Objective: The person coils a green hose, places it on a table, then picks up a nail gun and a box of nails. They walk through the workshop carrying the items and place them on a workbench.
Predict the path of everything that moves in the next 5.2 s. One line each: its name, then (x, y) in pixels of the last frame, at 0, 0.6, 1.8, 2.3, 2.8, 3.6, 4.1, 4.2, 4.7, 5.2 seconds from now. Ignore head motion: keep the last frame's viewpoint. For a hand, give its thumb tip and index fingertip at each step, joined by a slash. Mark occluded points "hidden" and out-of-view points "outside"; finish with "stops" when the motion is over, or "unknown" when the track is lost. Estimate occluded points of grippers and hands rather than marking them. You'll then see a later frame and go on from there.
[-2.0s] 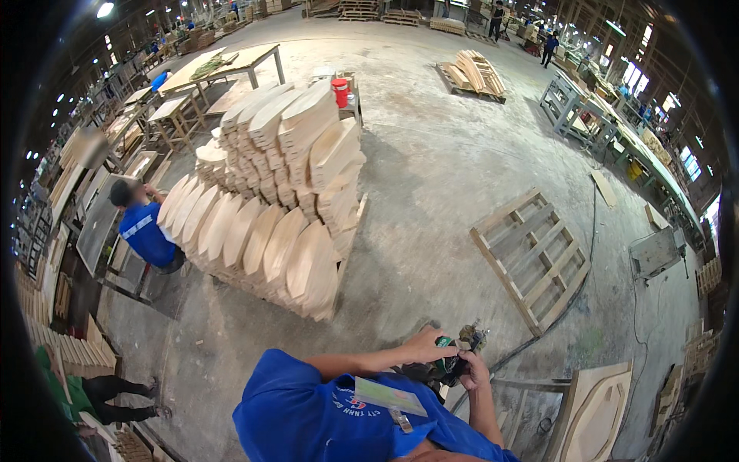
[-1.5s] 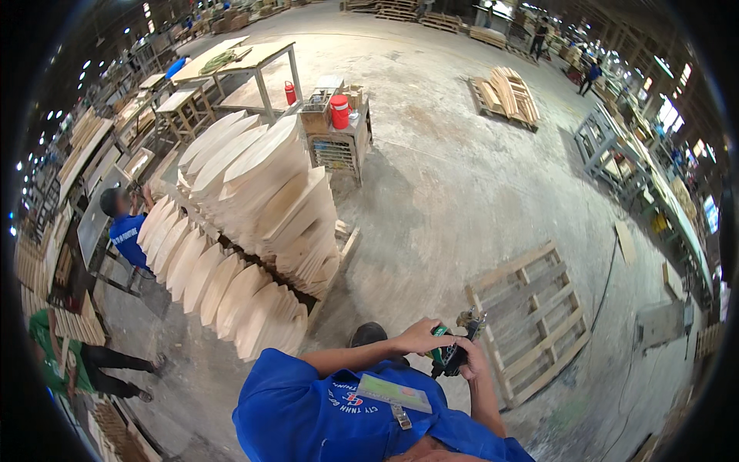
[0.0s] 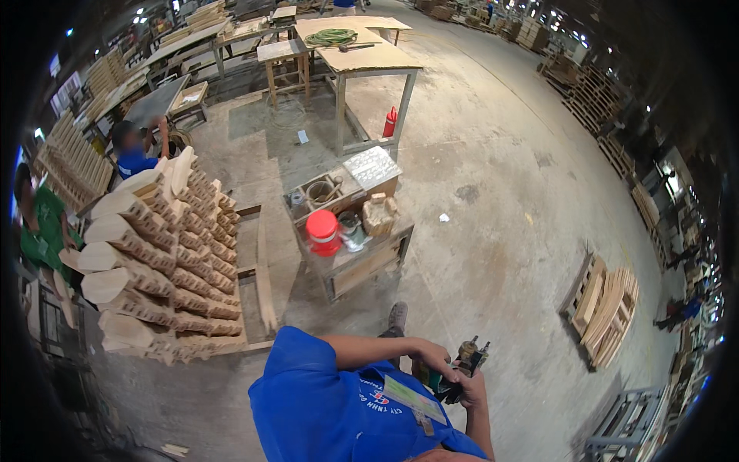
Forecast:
green and black power tool: (457, 372) (511, 251) (462, 131) (424, 116) (403, 95) (375, 99) (381, 101) (382, 104) (375, 108) (373, 115)
coiled green air hose: (331, 38) (331, 38) (331, 38) (331, 38) (331, 38) (329, 35) (322, 33) (329, 32) (347, 42) (349, 37)
left hand: (455, 380)/(444, 375) (516, 245)/(500, 251) (395, 105)/(383, 111) (348, 77)/(337, 82) (334, 50)/(335, 35) (334, 49)/(334, 46) (336, 42)/(332, 44) (340, 38)/(335, 40) (357, 53)/(356, 52) (358, 48)/(355, 48)
right hand: (454, 371)/(458, 362) (504, 248)/(505, 245) (460, 129)/(460, 130) (421, 119)/(421, 119) (400, 94)/(402, 97) (380, 95)/(380, 101) (378, 100)/(381, 104) (382, 102)/(383, 106) (373, 106)/(375, 110) (372, 113)/(373, 117)

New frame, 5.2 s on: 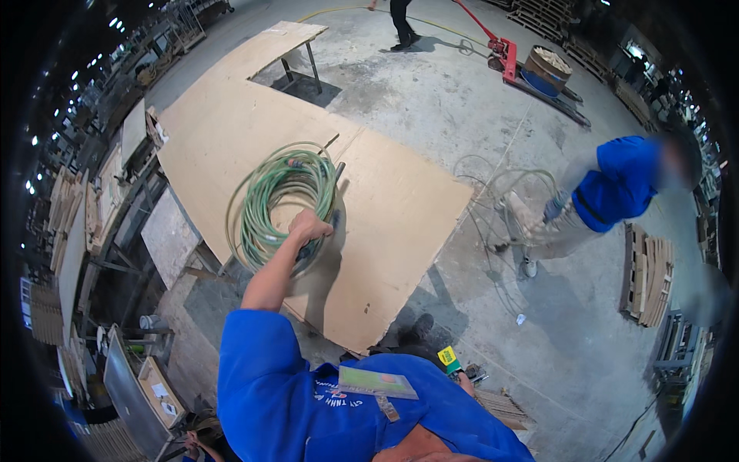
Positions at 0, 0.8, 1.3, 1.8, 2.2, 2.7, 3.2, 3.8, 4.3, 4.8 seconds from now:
green and black power tool: (458, 368) (489, 355) (493, 365) (496, 352) (514, 329) (546, 310) (575, 301) (588, 288) (615, 333) (624, 370)
coiled green air hose: (285, 208) (434, 212) (544, 254) (578, 213) (581, 194) (606, 192) (645, 218) (666, 255) (679, 312) (681, 352)
red-headed mallet: (331, 191) (418, 197) (549, 238) (581, 195) (584, 174) (610, 175) (647, 207) (668, 251) (680, 309) (681, 351)
left hand: (327, 227)/(317, 222) (386, 219)/(402, 198) (529, 239)/(537, 237) (571, 183)/(573, 187) (577, 162)/(579, 168) (606, 165)/(606, 169) (645, 196)/(644, 203) (668, 243)/(668, 247) (682, 302)/(680, 306) (683, 345)/(681, 348)
right hand: (457, 370)/(458, 366) (490, 354)/(493, 351) (496, 364)/(496, 365) (500, 352)/(494, 352) (516, 326)/(513, 323) (551, 309)/(549, 308) (581, 303)/(578, 304) (591, 282)/(587, 286) (615, 340)/(613, 340) (624, 377)/(621, 377)

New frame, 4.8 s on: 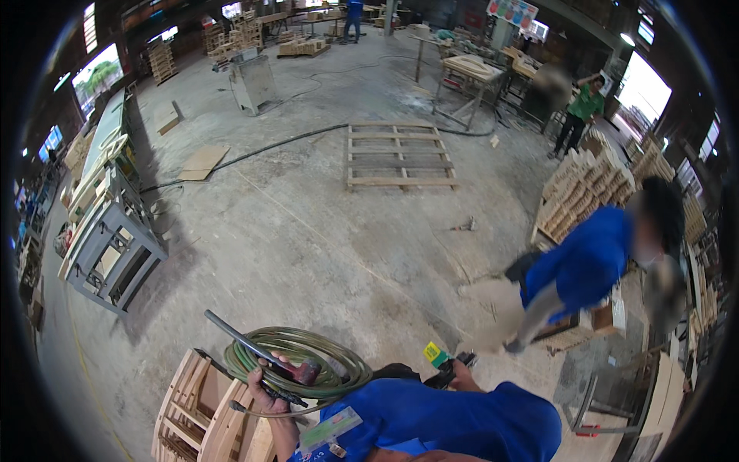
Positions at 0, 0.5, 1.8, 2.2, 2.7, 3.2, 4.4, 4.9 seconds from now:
green and black power tool: (447, 366) (395, 311) (330, 132) (353, 106) (343, 93) (349, 82) hidden (398, 47)
coiled green air hose: (297, 365) (255, 227) (279, 80) (299, 63) (308, 51) (328, 41) (362, 26) (372, 24)
red-headed mallet: (271, 358) (244, 219) (275, 77) (296, 60) (304, 47) (325, 39) (362, 26) (372, 23)
left hand: (259, 371)/(265, 363) (233, 224)/(239, 221) (268, 76)/(272, 77) (289, 59)/(292, 61) (299, 46)/(302, 47) (322, 37)/(324, 38) (359, 25)/(362, 27) (369, 22)/(372, 24)
right hand: (450, 355)/(445, 354) (388, 312)/(393, 311) (323, 131)/(332, 134) (358, 102)/(357, 104) (346, 92)/(346, 92) (352, 82)/(351, 82) (384, 55)/(382, 57) (401, 46)/(399, 47)

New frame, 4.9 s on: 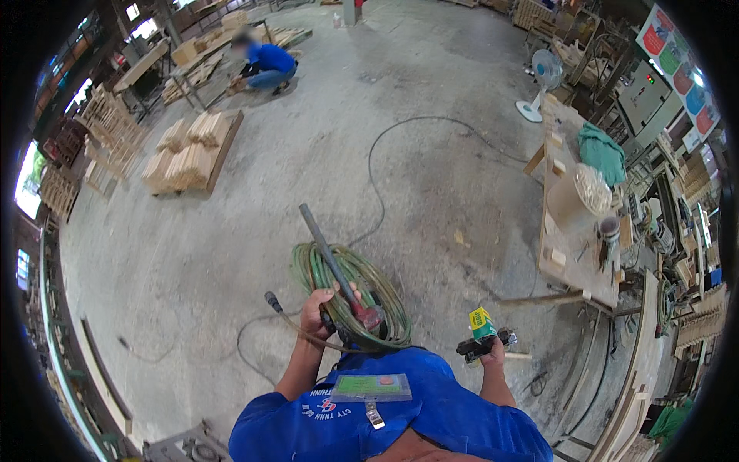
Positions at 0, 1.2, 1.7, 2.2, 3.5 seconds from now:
green and black power tool: (485, 337) (463, 153) (453, 105) (442, 81) (454, 37)
coiled green air hose: (351, 296) (381, 66) (388, 35) (399, 21) outside
red-headed mallet: (342, 278) (374, 59) (383, 30) (397, 17) outside
left hand: (328, 293)/(346, 285) (366, 60)/(371, 61) (378, 30)/(382, 31) (392, 16)/(396, 18) outside
right hand: (495, 331)/(486, 328) (466, 148)/(464, 151) (450, 102)/(452, 108) (443, 79)/(443, 82) (455, 36)/(456, 39)

